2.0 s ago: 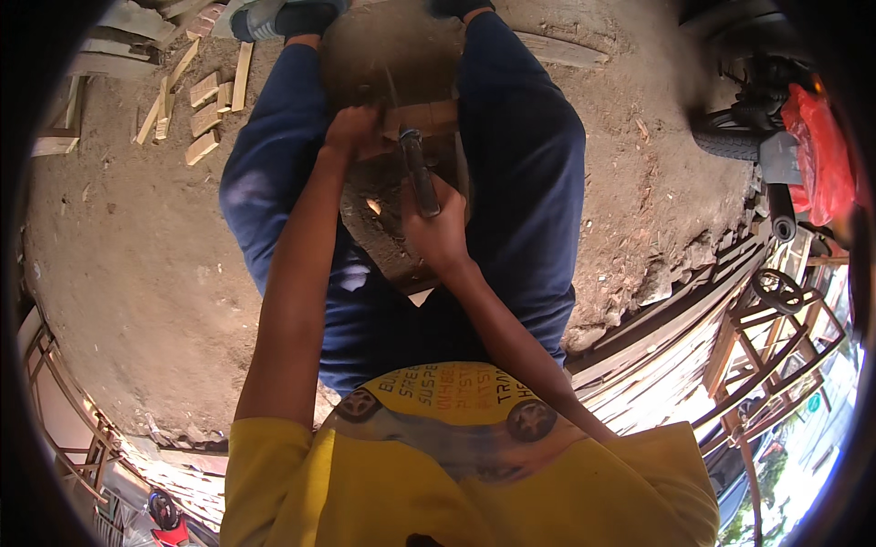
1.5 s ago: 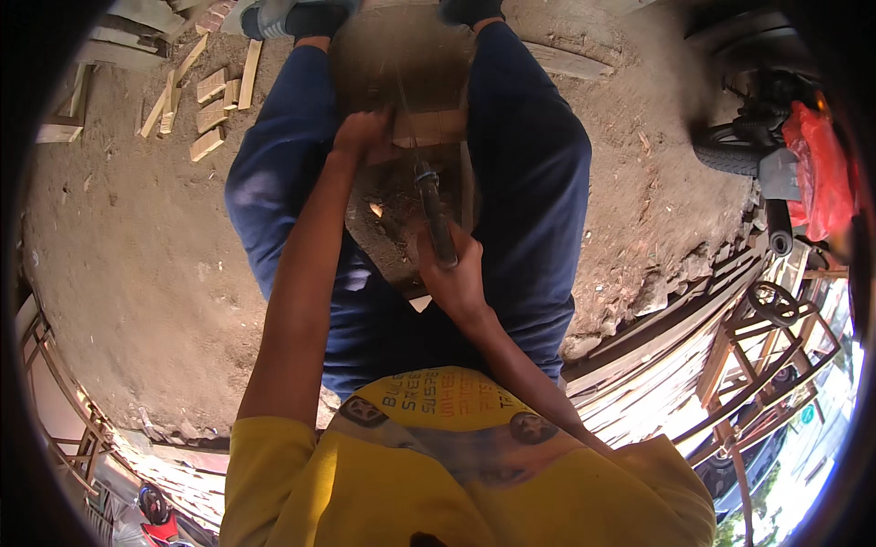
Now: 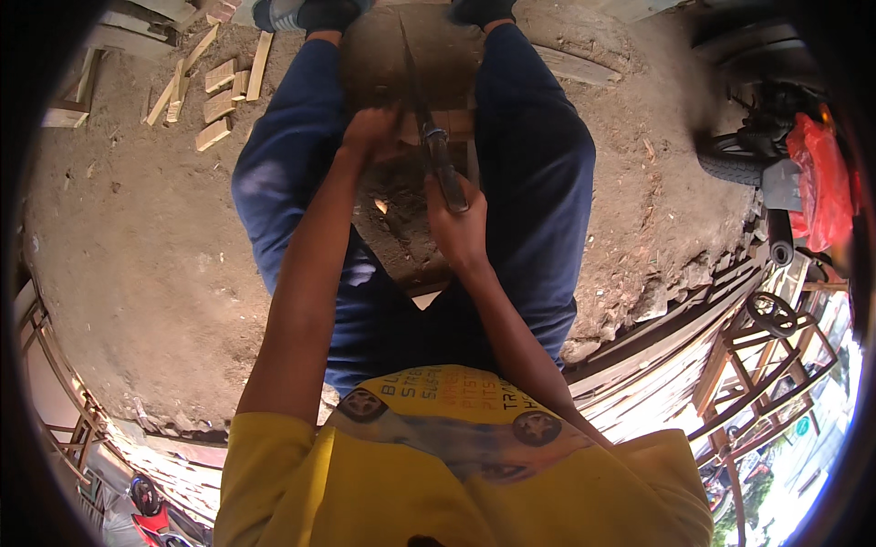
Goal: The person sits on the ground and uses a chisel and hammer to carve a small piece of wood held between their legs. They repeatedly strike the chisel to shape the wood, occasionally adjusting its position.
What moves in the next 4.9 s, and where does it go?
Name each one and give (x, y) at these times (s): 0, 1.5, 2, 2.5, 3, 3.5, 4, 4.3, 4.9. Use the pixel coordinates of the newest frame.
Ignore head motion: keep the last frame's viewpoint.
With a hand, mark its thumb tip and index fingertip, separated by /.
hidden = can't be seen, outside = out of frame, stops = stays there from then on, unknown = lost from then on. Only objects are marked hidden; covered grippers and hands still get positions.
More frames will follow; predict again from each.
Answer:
hand saw with dark handle: (434, 137) (440, 162) (432, 146) (447, 202) (454, 225) (441, 177) (436, 151) (451, 210) (438, 172)
right hand: (432, 201)/(434, 213) (439, 216)/(440, 232) (432, 203)/(432, 218) (440, 241)/(441, 251) (445, 256)/(446, 265) (434, 233)/(435, 243) (434, 212)/(436, 226) (448, 252)/(449, 263) (434, 223)/(435, 236)

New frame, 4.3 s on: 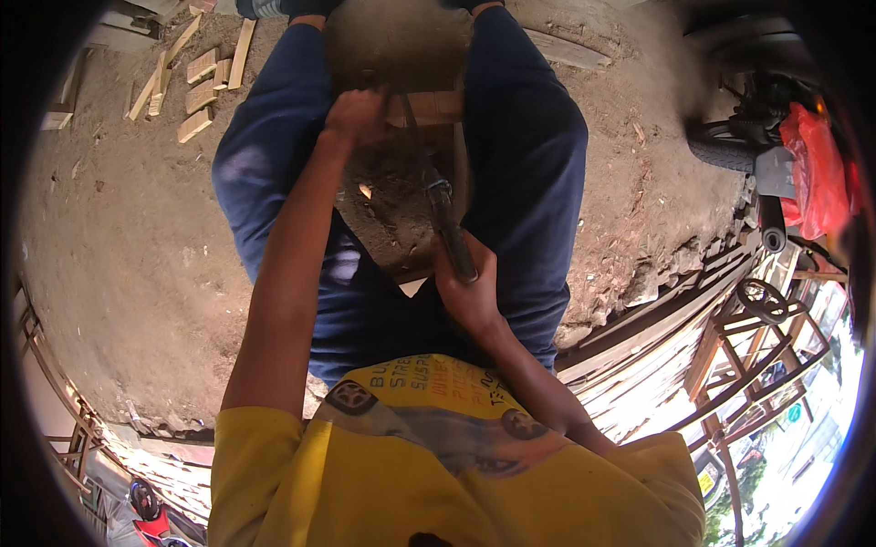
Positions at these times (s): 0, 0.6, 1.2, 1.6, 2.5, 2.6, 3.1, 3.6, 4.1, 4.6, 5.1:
hand saw with dark handle: (437, 189) (422, 151) (444, 211) (439, 210) (430, 175) (417, 135) (418, 144) (430, 205) (428, 170) (409, 138) (401, 125)
right hand: (434, 233)/(436, 244) (419, 203)/(420, 216) (440, 258)/(444, 273) (428, 267)/(431, 277) (427, 222)/(428, 229) (414, 190)/(416, 199) (412, 186)/(415, 199) (422, 230)/(424, 243) (425, 216)/(427, 230) (408, 201)/(412, 211) (401, 191)/(405, 204)

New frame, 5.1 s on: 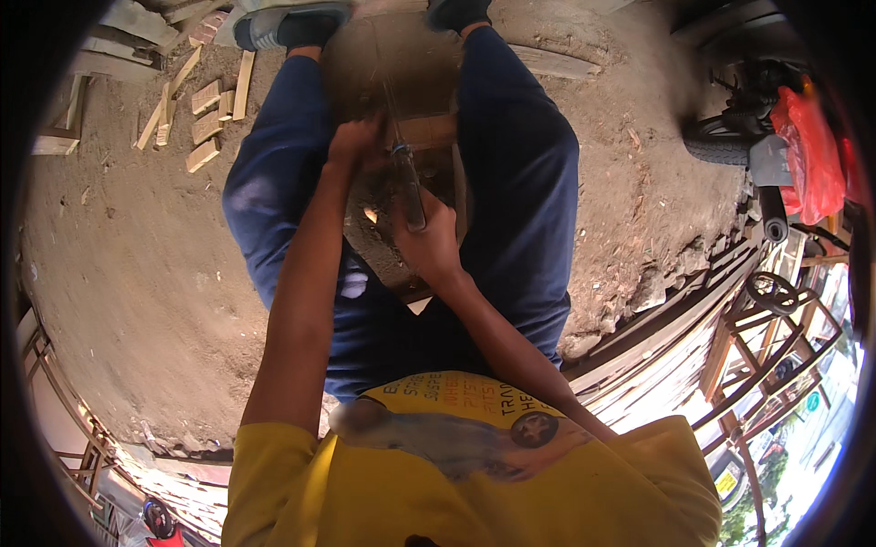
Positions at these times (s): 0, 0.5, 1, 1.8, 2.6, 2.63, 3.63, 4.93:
hand saw with dark handle: (401, 152) (430, 201) (439, 223) (439, 225) (440, 226) (432, 217) (412, 151) (420, 172)
right hand: (404, 215)/(409, 228) (426, 237)/(428, 248) (431, 253)/(435, 266) (430, 256)/(433, 267) (430, 257)/(432, 266) (426, 250)/(428, 259) (415, 209)/(416, 219) (421, 224)/(419, 229)

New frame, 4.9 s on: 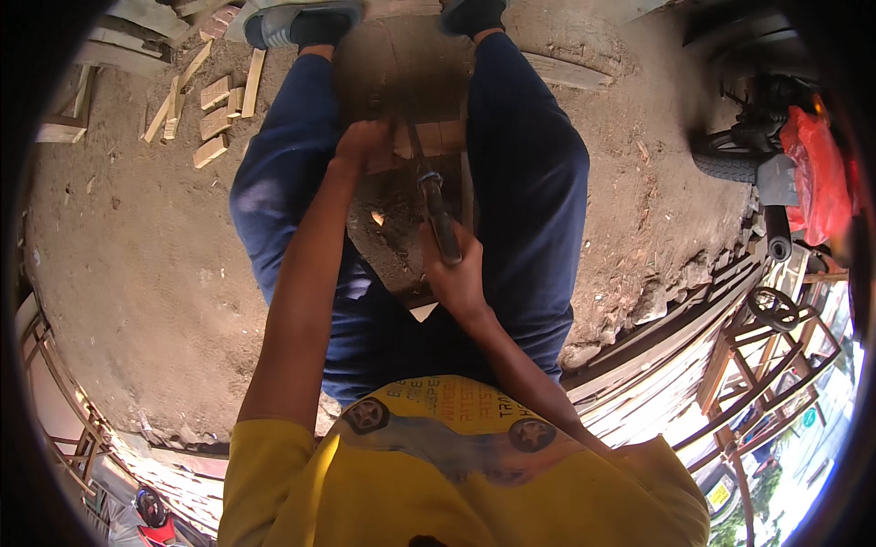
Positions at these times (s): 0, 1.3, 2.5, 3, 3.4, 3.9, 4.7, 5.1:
hand saw with dark handle: (430, 181) (460, 243) (447, 231) (448, 240) (453, 241) (436, 186) (439, 202) (443, 217)
right hand: (430, 232)/(427, 237) (451, 273)/(451, 282) (441, 266)/(440, 272) (441, 277)/(443, 285) (442, 273)/(444, 285) (433, 245)/(436, 258) (432, 241)/(436, 257) (430, 251)/(434, 264)

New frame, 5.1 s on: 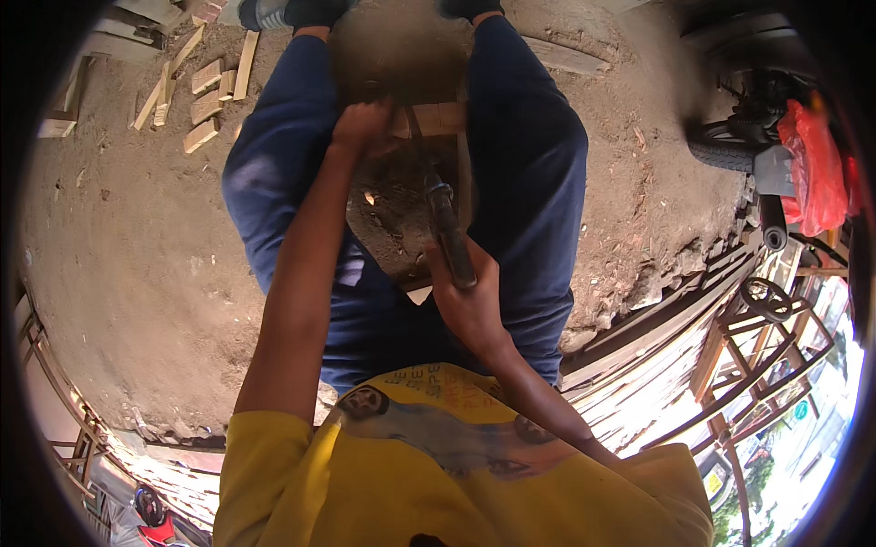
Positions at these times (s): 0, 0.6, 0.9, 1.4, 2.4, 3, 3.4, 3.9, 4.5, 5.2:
hand saw with dark handle: (439, 193) (419, 153) (414, 124) (423, 157) (453, 224) (424, 139) (423, 137) (430, 193) (427, 152) (445, 235)
right hand: (427, 227)/(432, 241) (412, 207)/(417, 217) (404, 182)/(409, 194) (423, 209)/(426, 223) (448, 260)/(447, 268) (428, 190)/(429, 207) (425, 196)/(427, 202) (424, 235)/(427, 242) (417, 201)/(423, 214) (434, 271)/(436, 281)

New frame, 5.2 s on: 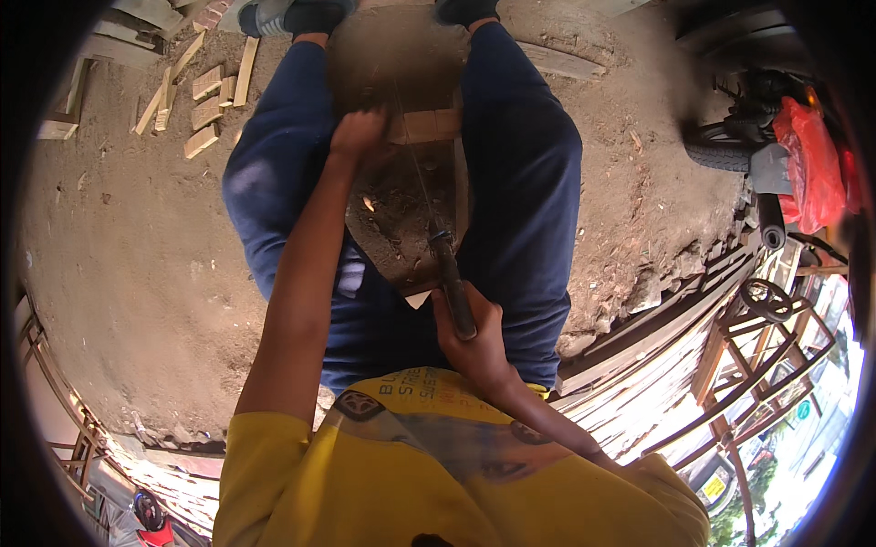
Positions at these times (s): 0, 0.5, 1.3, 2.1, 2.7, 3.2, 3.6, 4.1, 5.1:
hand saw with dark handle: (439, 239) (428, 208) (442, 223) (448, 227) (408, 133) (423, 166) (416, 157) (445, 235) (407, 129)
right hand: (428, 275)/(431, 285) (420, 248)/(422, 256) (432, 263)/(435, 272) (439, 260)/(443, 278) (409, 188)/(417, 207) (424, 214)/(429, 232) (418, 211)/(427, 230) (433, 262)/(437, 275) (404, 189)/(410, 206)

